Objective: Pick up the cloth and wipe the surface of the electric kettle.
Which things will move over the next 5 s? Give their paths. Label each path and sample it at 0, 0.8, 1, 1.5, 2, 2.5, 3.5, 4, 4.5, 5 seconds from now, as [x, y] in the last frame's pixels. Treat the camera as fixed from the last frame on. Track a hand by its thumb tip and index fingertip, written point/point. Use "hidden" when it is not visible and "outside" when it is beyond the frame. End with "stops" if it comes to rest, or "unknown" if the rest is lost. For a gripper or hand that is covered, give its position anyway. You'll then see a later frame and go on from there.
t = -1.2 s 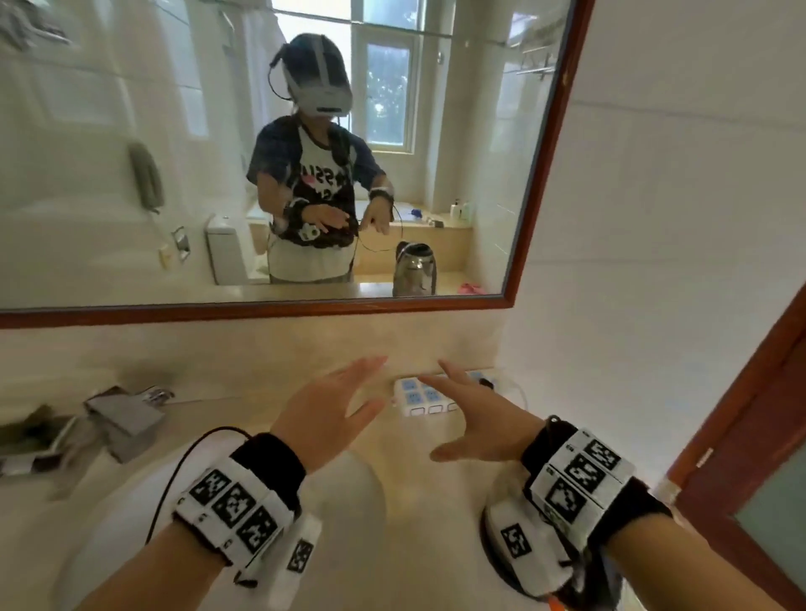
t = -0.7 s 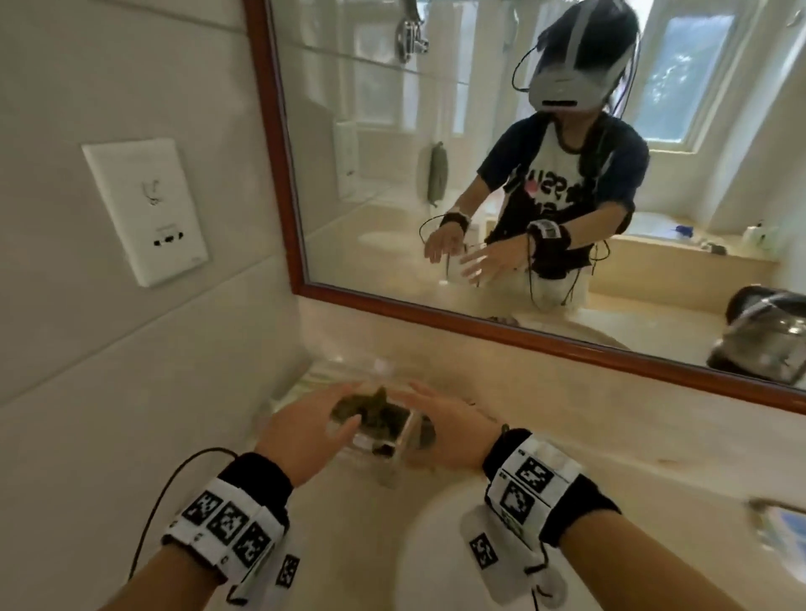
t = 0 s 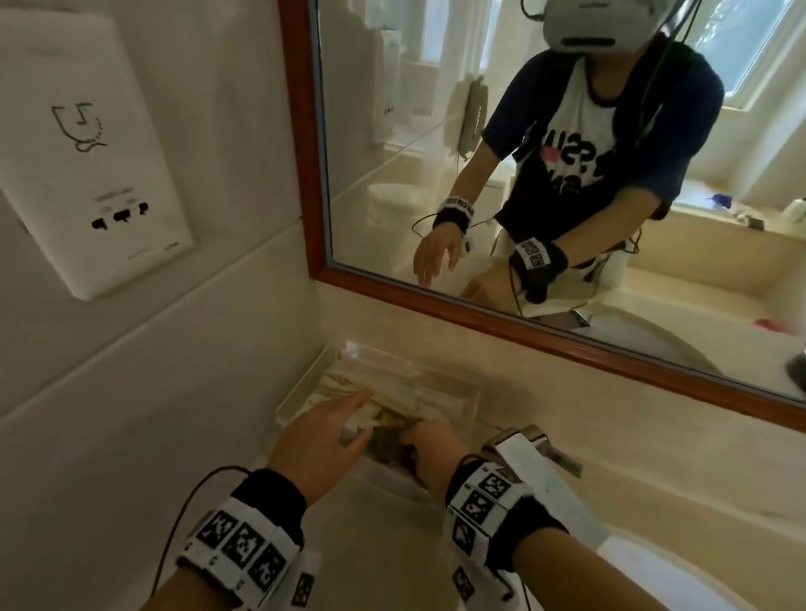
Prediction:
olive green cloth: [390, 445] outside hidden hidden outside outside hidden hidden hidden hidden
left hand: [375, 424]/[375, 381] outside unknown
right hand: [414, 452]/[409, 451] outside unknown

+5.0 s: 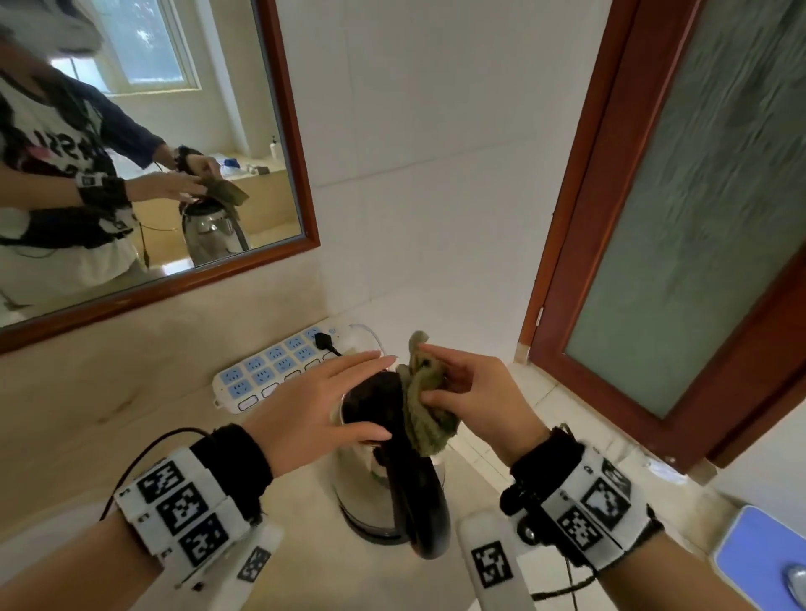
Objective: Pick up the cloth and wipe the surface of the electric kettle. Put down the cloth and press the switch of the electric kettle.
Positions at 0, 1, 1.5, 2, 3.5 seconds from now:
olive green cloth: [426, 401] outside outside outside hidden
left hand: [392, 440]/[404, 358] outside outside outside [350, 516]/[380, 440]
right hand: [424, 400]/[416, 346] outside outside outside outside/[402, 552]

